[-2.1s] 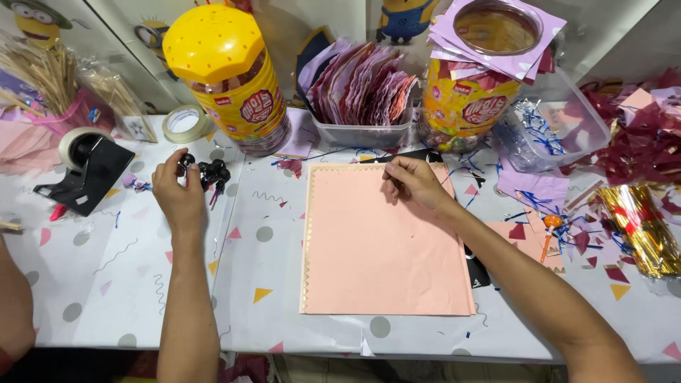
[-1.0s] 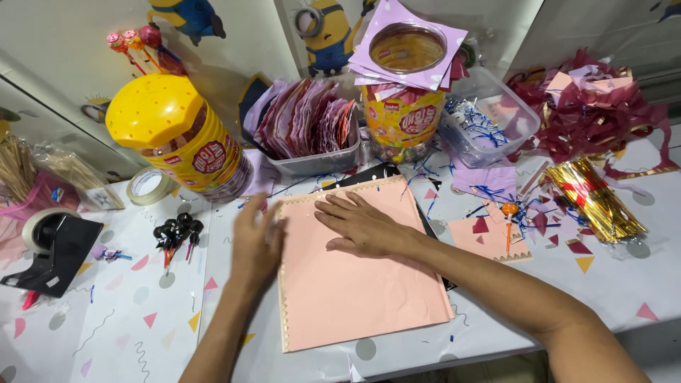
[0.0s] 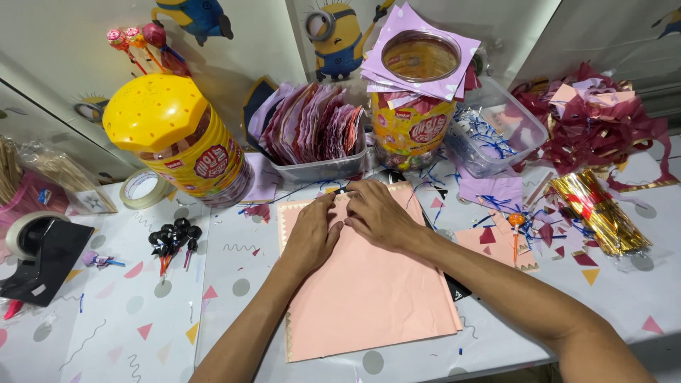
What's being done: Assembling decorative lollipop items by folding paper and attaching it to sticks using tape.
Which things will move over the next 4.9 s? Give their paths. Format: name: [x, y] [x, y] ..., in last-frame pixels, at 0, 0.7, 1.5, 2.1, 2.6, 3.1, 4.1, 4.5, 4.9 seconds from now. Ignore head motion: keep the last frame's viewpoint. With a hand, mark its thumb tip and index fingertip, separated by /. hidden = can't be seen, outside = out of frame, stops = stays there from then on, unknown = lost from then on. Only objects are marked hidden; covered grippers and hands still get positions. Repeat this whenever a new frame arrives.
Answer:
left hand: [340, 223]/[336, 210] [337, 218]/[335, 214] [316, 180]/[284, 149] [327, 174]/[319, 148] [322, 176]/[302, 144] [326, 175]/[313, 148] stops
right hand: [346, 221]/[351, 210] [349, 214]/[349, 197] [347, 212]/[348, 201] [350, 210]/[343, 181] [350, 211]/[348, 172] [349, 207]/[346, 184] [349, 205]/[357, 179] [348, 206]/[355, 174] [349, 206]/[357, 171]

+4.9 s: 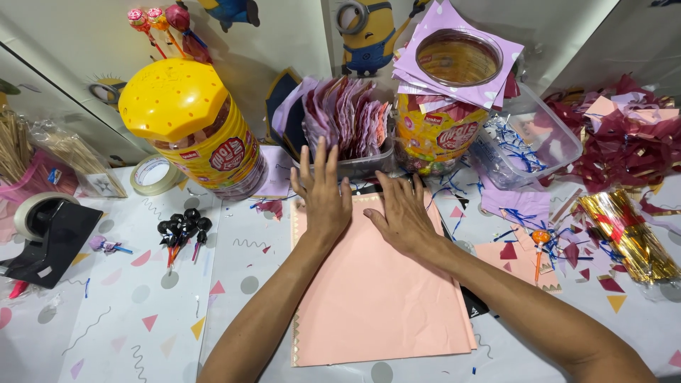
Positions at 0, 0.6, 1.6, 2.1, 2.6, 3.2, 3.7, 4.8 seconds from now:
small lilac paper square: hidden hidden hidden hidden hidden hidden [287, 122] [354, 216]
left hand: [343, 178]/[337, 145] [352, 185]/[348, 146] [330, 163]/[329, 139] [336, 160]/[317, 141] [335, 160]/[310, 131] [338, 160]/[312, 132] [295, 157]/[267, 140] [349, 217]/[351, 216]
right hand: [366, 210]/[377, 174] [366, 210]/[375, 175] [367, 210]/[372, 188] [369, 209]/[382, 169] [369, 209]/[375, 186] [369, 209]/[375, 186] [369, 209]/[374, 186] [374, 211]/[371, 204]

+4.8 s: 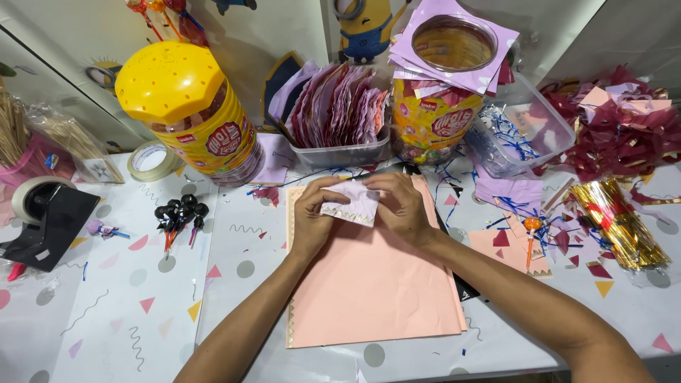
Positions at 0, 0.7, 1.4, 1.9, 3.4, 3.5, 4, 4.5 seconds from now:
small lilac paper square: [350, 202] [358, 189] [354, 187] [355, 187] [211, 196] [211, 195] [186, 195] [180, 187]
left hand: [346, 203]/[348, 202] [337, 186]/[339, 202] [225, 195]/[216, 182] [224, 203]/[202, 188] [245, 209]/[216, 207] [246, 210]/[216, 208] [220, 207]/[190, 207] [212, 208]/[190, 196]
right hand: [371, 198]/[367, 190] [368, 182]/[376, 200] [370, 184]/[375, 198] [368, 184]/[373, 197] [364, 188]/[362, 199] [363, 189]/[361, 200] [358, 194]/[357, 205] [357, 196]/[357, 207]

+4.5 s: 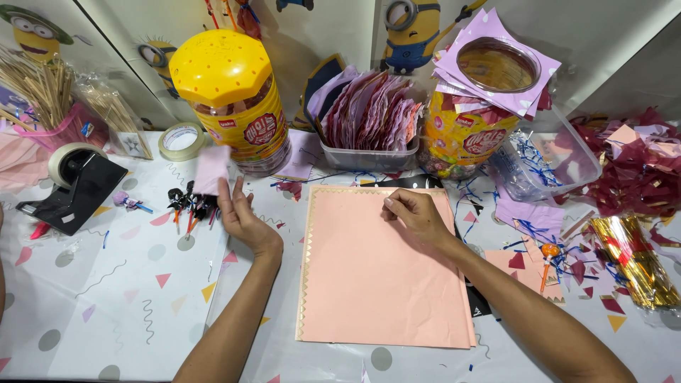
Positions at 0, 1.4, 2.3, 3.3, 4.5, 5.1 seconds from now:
small lilac paper square: [212, 170] [367, 215] [380, 226] [380, 226] [404, 203] [400, 210]
left hand: [239, 195]/[219, 180] [355, 231]/[357, 206] [387, 148]/[389, 132] [382, 151]/[391, 129] [382, 151]/[393, 140] [389, 156]/[403, 142]
right hand: [381, 201]/[380, 212] [369, 236]/[363, 217] [386, 204]/[384, 199] [407, 162]/[397, 141] [421, 192]/[416, 190] [406, 202]/[399, 196]

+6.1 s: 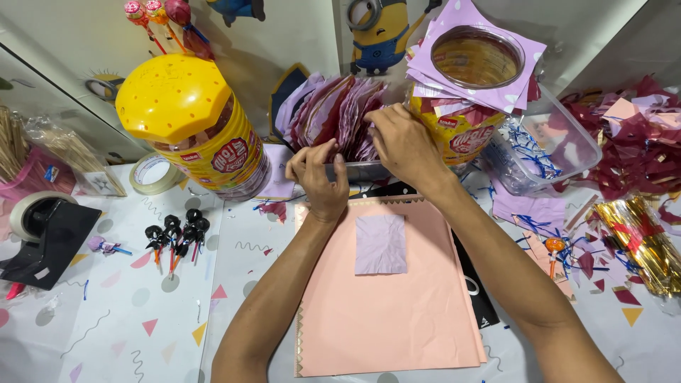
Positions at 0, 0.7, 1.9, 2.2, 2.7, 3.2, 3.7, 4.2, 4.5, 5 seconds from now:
left hand: [336, 154]/[334, 140] [342, 156]/[344, 143] [322, 147]/[317, 155] [328, 150]/[328, 144] [323, 146]/[315, 151] [316, 146]/[316, 152] [310, 148]/[302, 147] [351, 141]/[330, 131] [332, 136]/[324, 140] [344, 139]/[321, 124]
right hand: [373, 128]/[364, 119] [380, 133]/[366, 125] [370, 142]/[356, 136] [368, 140]/[356, 133] [368, 141]/[353, 129] [369, 148]/[344, 136] [370, 147]/[353, 141] [375, 148]/[361, 145] [373, 146]/[353, 126] [377, 149]/[352, 136]

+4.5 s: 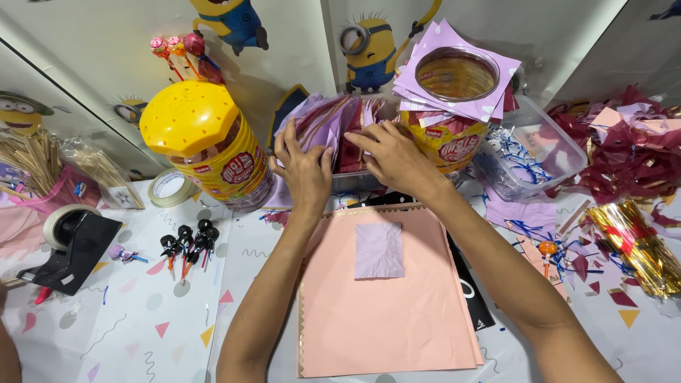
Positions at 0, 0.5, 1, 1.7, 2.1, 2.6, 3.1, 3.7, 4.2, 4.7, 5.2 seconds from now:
left hand: [331, 149]/[324, 153] [342, 152]/[320, 138] [330, 150]/[317, 146] [319, 145]/[311, 146] [299, 164]/[292, 155] [340, 170]/[342, 160] [300, 161]/[282, 155] [331, 168]/[337, 161] [314, 163]/[302, 151] [298, 158]/[284, 135] [289, 115]/[288, 112]
right hand: [367, 157]/[348, 139] [371, 160]/[348, 148] [368, 156]/[348, 144] [369, 158]/[362, 157] [369, 159]/[364, 158] [370, 156]/[347, 117] [372, 156]/[355, 151] [374, 157]/[351, 144] [371, 158]/[342, 144] [371, 157]/[353, 150] [372, 157]/[355, 150]

